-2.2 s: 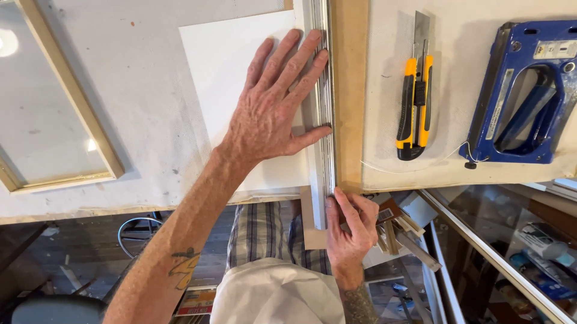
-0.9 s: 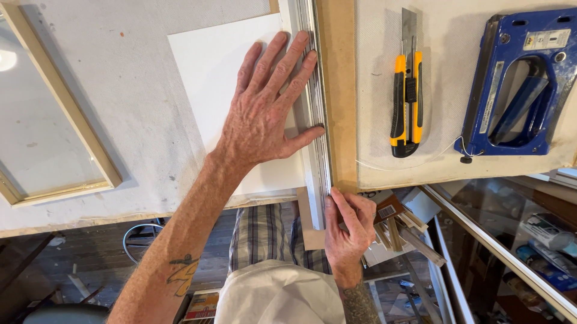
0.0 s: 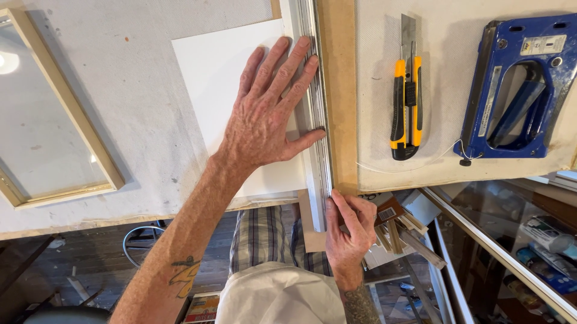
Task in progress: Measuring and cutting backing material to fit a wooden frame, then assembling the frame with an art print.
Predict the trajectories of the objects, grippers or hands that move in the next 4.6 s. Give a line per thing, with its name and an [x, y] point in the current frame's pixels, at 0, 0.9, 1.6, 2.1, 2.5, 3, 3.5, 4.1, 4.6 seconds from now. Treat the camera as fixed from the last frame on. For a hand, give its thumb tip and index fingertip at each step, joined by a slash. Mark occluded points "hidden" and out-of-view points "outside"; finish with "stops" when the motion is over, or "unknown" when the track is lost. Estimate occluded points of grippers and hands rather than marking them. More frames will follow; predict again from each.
yellow and black utility knife: [408, 94] [408, 94] [408, 94] [434, 102] [358, 86] [330, 58] [325, 54] [327, 84] [334, 135]
left hand: [331, 132]/[315, 60] [325, 143]/[315, 57] [325, 158]/[317, 59] [325, 160]/[316, 54] [327, 158]/[318, 51] [328, 157]/[317, 53] [324, 150]/[320, 52] [327, 146]/[318, 50] [326, 160]/[318, 51]
right hand: [329, 201]/[335, 192] [328, 201]/[334, 192] [383, 117]/[430, 76] [409, 133]/[456, 95] [352, 126]/[379, 72] [334, 97]/[346, 37] [326, 102]/[339, 43] [331, 131]/[343, 78] [337, 177]/[349, 137]

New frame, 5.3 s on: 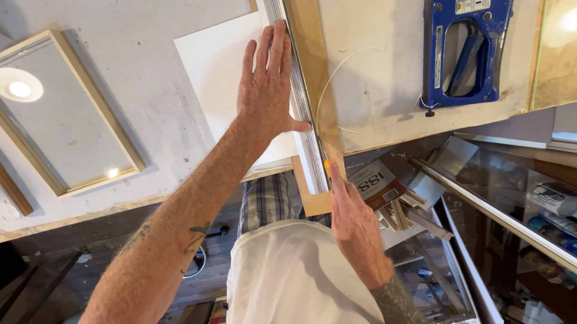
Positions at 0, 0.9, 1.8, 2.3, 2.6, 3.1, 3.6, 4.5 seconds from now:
metal straightedge ruler: [297, 79] [286, 83] [302, 79] [318, 67] [313, 71] [313, 65] stops
red animal art print with white back: [237, 95] [236, 99] [260, 108] [252, 121] [185, 191] [236, 262] [136, 255] outside
yellow and black utility knife: [328, 167] [359, 81] stops
left hand: [308, 131]/[287, 38] [229, 77]/[196, 32] [239, 51]/[233, 33] [238, 63]/[231, 47] [166, 174]/[170, 154] outside [85, 275]/[109, 241] outside
right hand: [336, 197]/[336, 163] [328, 121]/[355, 96] [314, 185]/[338, 158] [328, 172]/[350, 144] [316, 174]/[337, 152] [313, 217]/[281, 203] [227, 227]/[190, 199] [83, 151]/[90, 130]

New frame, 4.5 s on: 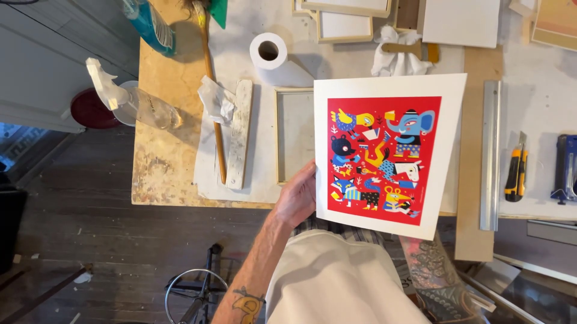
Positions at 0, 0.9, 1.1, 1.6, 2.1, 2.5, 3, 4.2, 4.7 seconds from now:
red animal art print with white back: [381, 157] [434, 171] [407, 166] [320, 136] [316, 132] stops
left hand: [309, 164]/[331, 158] [387, 192]/[370, 165] [389, 192]/[366, 155] [294, 156]/[281, 142] [292, 152]/[279, 138] [288, 154]/[277, 140] [276, 174]/[278, 152] [292, 180]/[283, 151] [292, 177]/[284, 152]
right hand: [419, 150]/[391, 142] [426, 166]/[410, 151] [405, 160]/[396, 148] [345, 143]/[359, 130] [337, 136]/[354, 125] [337, 136]/[354, 126] [338, 138]/[353, 125] [349, 136]/[352, 125] [351, 137]/[352, 124]

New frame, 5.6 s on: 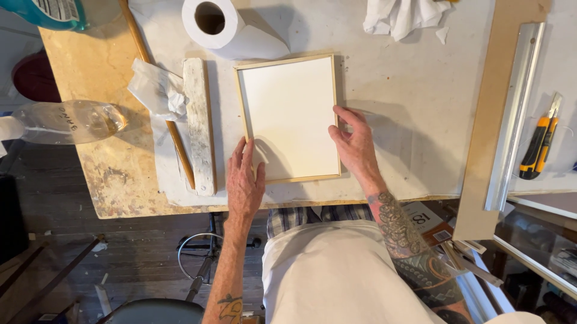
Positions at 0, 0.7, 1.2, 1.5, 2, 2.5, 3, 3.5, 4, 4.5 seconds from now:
metal straightedge ruler: [514, 119] [514, 119] [514, 119] [514, 119] [514, 119] [514, 119] [514, 119] [520, 112] [501, 118] [490, 122]
red animal art print with white back: [290, 119] [290, 122] [290, 121] [291, 121] [290, 121] [291, 122] [418, 145] [443, 130] [451, 128] [449, 130]
left hand: [260, 163]/[252, 138] [262, 165]/[250, 139] [262, 166]/[250, 140] [262, 166]/[250, 140] [261, 165]/[250, 139] [262, 163]/[248, 141] [370, 146]/[353, 122] [415, 125]/[407, 114] [422, 132]/[412, 112] [432, 144]/[415, 119]
right hand: [331, 127]/[335, 108] [329, 119]/[336, 108] [321, 119]/[336, 101] [324, 116]/[336, 100] [325, 114]/[335, 100] [323, 117]/[331, 106] [462, 153]/[465, 142] [508, 158]/[533, 142] [512, 151]/[514, 145] [504, 155]/[508, 147]

